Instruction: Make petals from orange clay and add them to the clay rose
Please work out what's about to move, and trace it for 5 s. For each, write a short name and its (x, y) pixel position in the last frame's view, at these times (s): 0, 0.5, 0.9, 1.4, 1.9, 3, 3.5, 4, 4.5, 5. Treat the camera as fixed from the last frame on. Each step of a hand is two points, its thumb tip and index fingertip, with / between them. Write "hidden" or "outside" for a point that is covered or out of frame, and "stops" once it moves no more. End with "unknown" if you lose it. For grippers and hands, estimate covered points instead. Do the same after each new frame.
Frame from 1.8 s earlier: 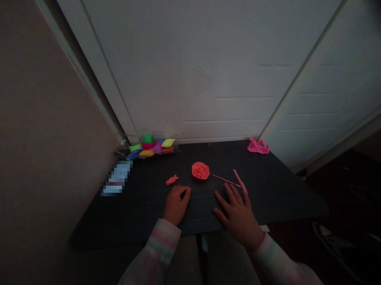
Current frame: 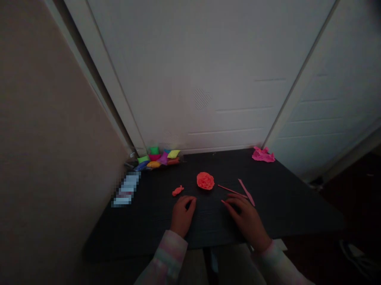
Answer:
small orange clay petal strip: (224, 202) (217, 221) (228, 239) (240, 256) (250, 277) (247, 277) (244, 275) (240, 264) stops
left hand: (197, 200)/(199, 201) (210, 215)/(222, 220) (230, 243)/(232, 235) (246, 271)/(244, 253) outside/(249, 274) outside/(245, 273) (243, 278)/(244, 269) (239, 276)/(241, 267) (242, 281)/(242, 265) (238, 278)/(233, 251)
right hand: (225, 203)/(225, 204) (222, 224)/(218, 221) (234, 243)/(229, 239) (243, 263)/(238, 250) (251, 282)/(246, 271) (253, 282)/(249, 279) (252, 280)/(244, 273) (249, 273)/(243, 270) (250, 273)/(246, 271) (249, 270)/(245, 271)

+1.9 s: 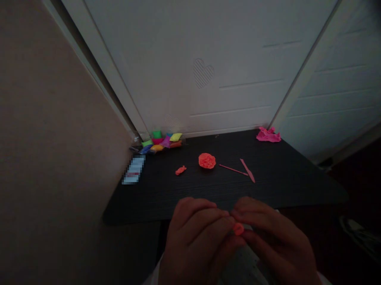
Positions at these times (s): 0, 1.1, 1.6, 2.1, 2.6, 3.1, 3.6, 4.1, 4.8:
small orange clay petal strip: (238, 229) (235, 229) (233, 227) (231, 221) (232, 222) (230, 221) (221, 216) (217, 207) (222, 182)
left hand: (241, 238)/(237, 226) (234, 235)/(234, 225) (232, 230)/(233, 223) (229, 229)/(231, 222) (231, 232)/(232, 220) (228, 230)/(224, 209) (218, 223)/(220, 209) (215, 212)/(218, 202) (200, 179)/(193, 164)
right hand: (240, 233)/(235, 224) (241, 233)/(237, 230) (241, 232)/(233, 226) (239, 227)/(232, 224) (239, 227)/(235, 224) (238, 224)/(234, 224) (226, 223)/(223, 219) (225, 214)/(222, 205) (223, 183)/(221, 184)

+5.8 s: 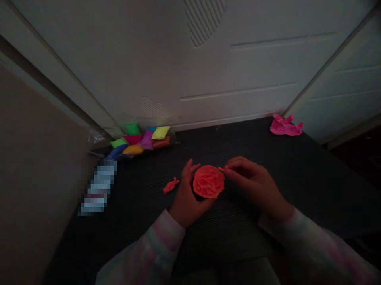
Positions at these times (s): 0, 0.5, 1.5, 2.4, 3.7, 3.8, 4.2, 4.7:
orange clay rose: (208, 182) (215, 190) (214, 189) (214, 190) (212, 188) (213, 189) (215, 192) (215, 192)
left hand: (215, 197)/(191, 160) (226, 213)/(195, 161) (225, 212)/(201, 163) (223, 212)/(207, 167) (224, 209)/(208, 170) (224, 209)/(209, 170) (224, 213)/(212, 173) (224, 214)/(212, 174)
right hand: (225, 174)/(225, 173) (221, 167)/(221, 166) (221, 177)/(223, 176) (222, 177)/(222, 175) (221, 176)/(223, 174) (220, 177)/(222, 175) (219, 177)/(218, 176) (220, 178)/(219, 178)

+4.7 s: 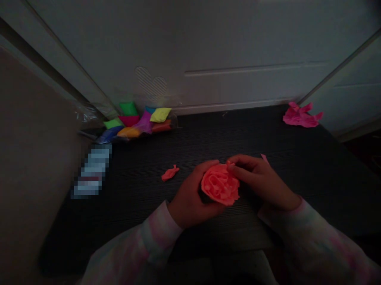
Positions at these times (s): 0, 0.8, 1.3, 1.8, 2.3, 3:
orange clay rose: (220, 184) (213, 169) stops
small orange clay petal strip: (229, 163) (221, 156) hidden hidden hidden hidden
oblong lump of orange clay: (170, 173) (170, 173) (170, 173) (186, 203) outside (202, 260)
left hand: (228, 207)/(218, 164) (216, 187)/(201, 147) (195, 177)/(195, 148) (191, 211)/(194, 202) outside (207, 263)/(209, 250)
right hand: (226, 169)/(224, 169) (221, 161)/(216, 161) (234, 159)/(227, 156) (243, 240)/(233, 214) outside (295, 228)/(280, 213)

